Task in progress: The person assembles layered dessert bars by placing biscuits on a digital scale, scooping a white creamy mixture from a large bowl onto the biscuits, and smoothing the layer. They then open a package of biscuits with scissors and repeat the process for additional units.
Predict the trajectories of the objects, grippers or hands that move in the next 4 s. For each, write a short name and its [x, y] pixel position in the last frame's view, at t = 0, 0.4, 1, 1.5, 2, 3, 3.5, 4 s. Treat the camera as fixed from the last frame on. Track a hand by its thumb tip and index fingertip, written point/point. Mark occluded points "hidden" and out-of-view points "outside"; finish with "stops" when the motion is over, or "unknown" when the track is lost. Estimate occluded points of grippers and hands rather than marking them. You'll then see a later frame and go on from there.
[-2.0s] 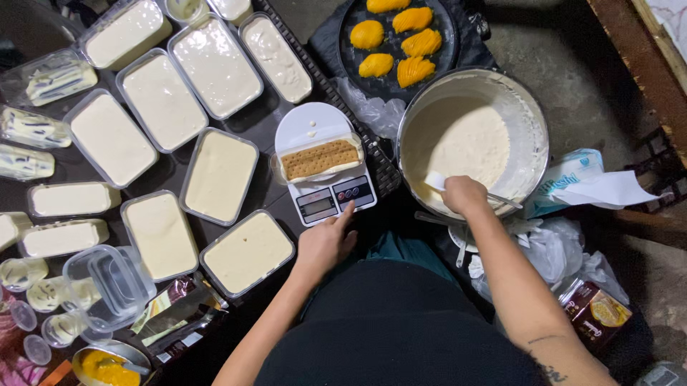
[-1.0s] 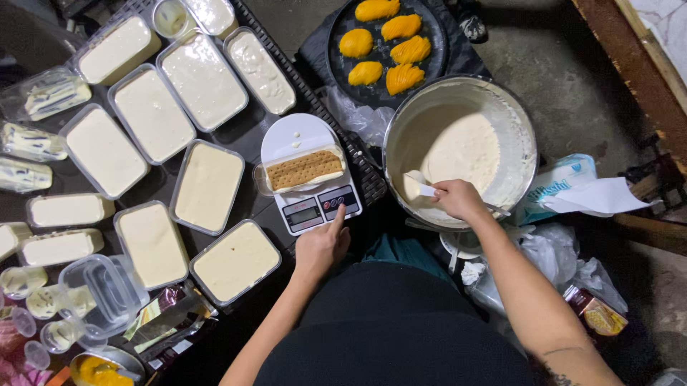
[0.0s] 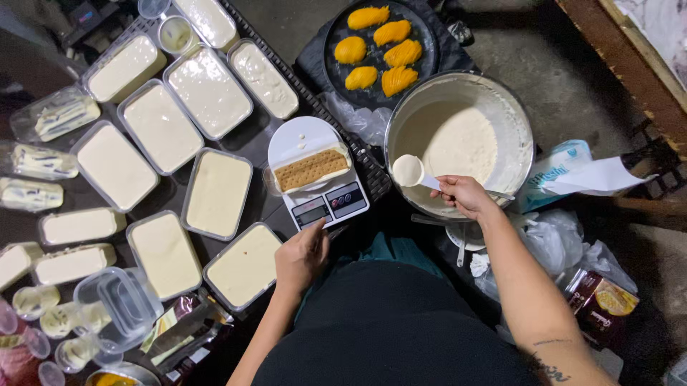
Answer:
white plastic measuring scoop: [410, 172] [410, 171] [405, 175] [399, 173] [211, 223] [175, 211] [119, 233] [105, 237]
left hand: [325, 235]/[323, 221] [308, 239]/[306, 226] [301, 239]/[300, 226] [275, 232]/[268, 219] [258, 205]/[257, 200] [254, 211]/[255, 205] stops
right hand: [441, 186]/[431, 183] [449, 186]/[438, 184] [443, 198]/[432, 192] [442, 196]/[434, 189] [345, 219]/[341, 210] [323, 214]/[326, 205] [302, 221]/[301, 209] [301, 221]/[295, 209]

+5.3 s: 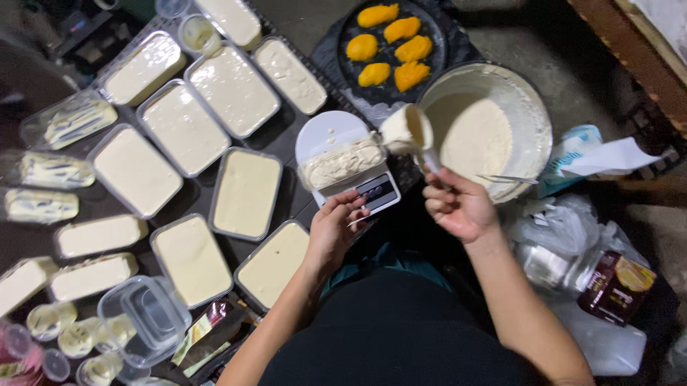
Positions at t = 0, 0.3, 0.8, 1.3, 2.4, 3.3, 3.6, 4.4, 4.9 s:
white plastic measuring scoop: [408, 131] [474, 160] [447, 177] [455, 178] [455, 178] [455, 178] [455, 178] [455, 178] hidden
metal spoon: [507, 179] [507, 179] [507, 179] [490, 178] [484, 192] [484, 192] [484, 192] [484, 192] hidden
left hand: [350, 206]/[356, 195] [353, 209]/[359, 200] [385, 201]/[388, 194] [413, 192]/[417, 188] [298, 181]/[297, 176] [308, 179]/[306, 166] [306, 179]/[306, 167] [298, 178]/[298, 166] [293, 184]/[289, 170]
right hand: [447, 171]/[431, 170] [485, 186]/[488, 179] [447, 194]/[448, 192] [505, 178]/[503, 178] [409, 146]/[403, 136] [401, 141]/[402, 112] [399, 142]/[400, 112] [391, 148]/[392, 118] [389, 139]/[389, 102]

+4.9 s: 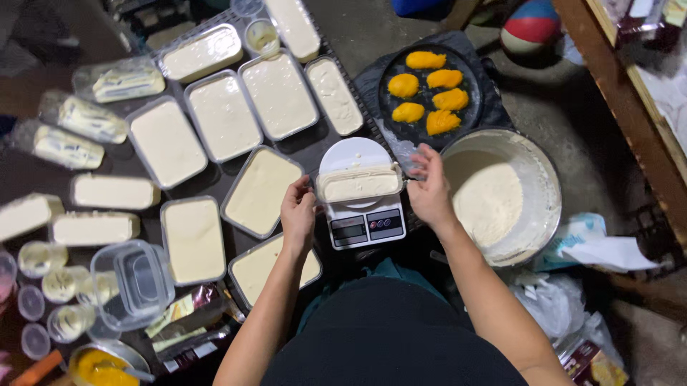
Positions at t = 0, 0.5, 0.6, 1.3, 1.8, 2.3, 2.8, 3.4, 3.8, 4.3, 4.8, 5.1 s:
narrow clear dessert container: [360, 186] [344, 184] stops
long rectangular graham biscuit: hidden hidden hidden hidden hidden [185, 326] [277, 246] [338, 193] [347, 193] [357, 192] [326, 192] [326, 192]
left hand: [311, 193]/[310, 178] [266, 282]/[266, 272] [221, 321]/[214, 321] [187, 341]/[188, 339] [191, 342]/[193, 336] [192, 341]/[198, 331] [200, 329]/[159, 334] [314, 223]/[304, 204] [336, 213]/[325, 193] [352, 211]/[331, 190] [268, 260]/[222, 265] [187, 325]/[172, 375]
right hand: [412, 178]/[422, 145] [257, 256]/[237, 245] [231, 292]/[212, 292] [196, 327]/[189, 321] [179, 322]/[176, 313] [187, 330]/[185, 323] [293, 259]/[284, 246] [361, 201]/[352, 193] [370, 208]/[362, 187] [376, 215]/[373, 186] [324, 226]/[313, 209] [230, 299]/[209, 306]

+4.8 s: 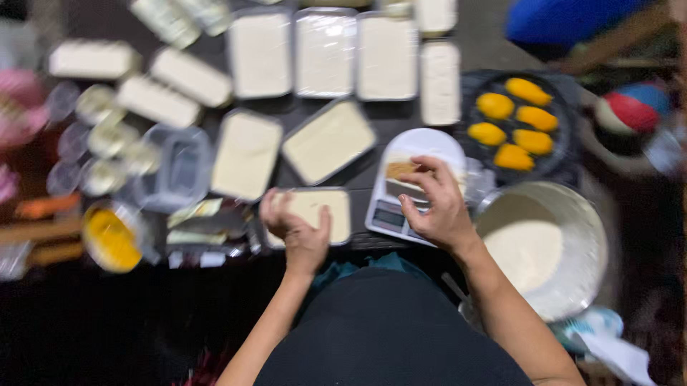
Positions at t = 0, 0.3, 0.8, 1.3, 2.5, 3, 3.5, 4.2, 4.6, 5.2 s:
small broken biscuit piece: hidden hidden hidden hidden hidden [255, 231] [398, 158] [403, 154] stops
small broken biscuit piece: hidden hidden hidden hidden hidden hidden hidden hidden [466, 192] [452, 172]
left hand: [324, 209]/[283, 195] [212, 236]/[178, 275] [210, 252]/[173, 276] [206, 267]/[188, 261] [214, 259]/[206, 257] [213, 258]/[204, 256] [250, 254]/[198, 259] [353, 229]/[343, 207] [414, 178]/[417, 162] [415, 173]/[416, 156]
right hand: [404, 200]/[402, 179] [272, 230]/[251, 227] [226, 245]/[206, 232] [207, 252]/[193, 236] [204, 267]/[196, 254] [264, 240]/[271, 227] [407, 159]/[409, 157] [416, 158]/[413, 157] [471, 178]/[474, 172] [461, 173]/[463, 170]

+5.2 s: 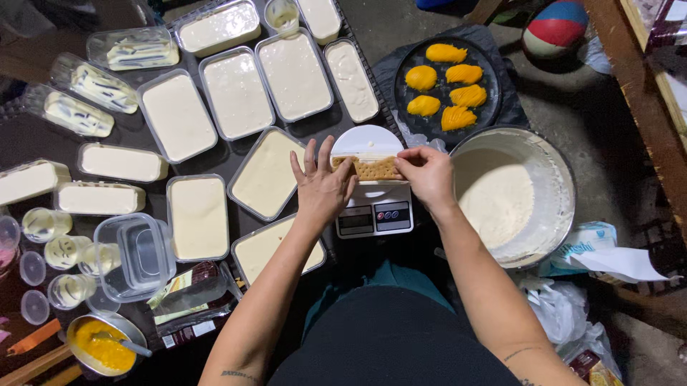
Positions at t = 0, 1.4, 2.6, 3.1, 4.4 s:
maroon foil biscuit packet: [193, 301] [193, 301] [204, 310] [192, 317] [206, 310]
small broken biscuit piece: [391, 163] [370, 156] stops
left hand: [355, 178]/[350, 161] [366, 200]/[363, 174] [206, 319]/[199, 344] [194, 319]/[192, 351] [201, 315]/[189, 357]
right hand: [397, 161]/[399, 158] [402, 163]/[405, 156] [217, 289]/[212, 288] [229, 291]/[229, 287] [289, 257]/[268, 255]

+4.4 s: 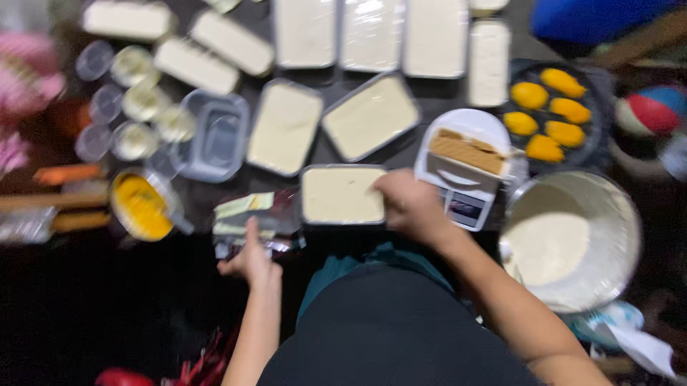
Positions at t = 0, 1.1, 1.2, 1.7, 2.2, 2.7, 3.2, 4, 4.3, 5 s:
narrow clear dessert container: [469, 152] [469, 152] [469, 152] [469, 152] [469, 152] [467, 160] [464, 161] stops
maroon foil biscuit packet: [257, 222] [244, 226] [235, 226] [247, 212] stops
thin biscuit fragment: hidden hidden hidden [284, 203] [524, 170] [523, 160] [520, 154] [510, 158] stops
left hand: [256, 223]/[223, 256] [239, 248]/[199, 254] [238, 245]/[199, 255] [241, 235]/[211, 254] [353, 217]/[326, 189] [436, 154]/[430, 140] [439, 153]/[436, 142] [431, 151]/[429, 140] stops
right hand: [391, 202]/[376, 190] [264, 235]/[255, 226] [257, 231]/[244, 222] [295, 206]/[296, 199] [532, 178]/[539, 174] [529, 165]/[533, 159] [529, 156]/[530, 150] [517, 165]/[527, 160] [514, 168]/[527, 160] [517, 174]/[521, 166]

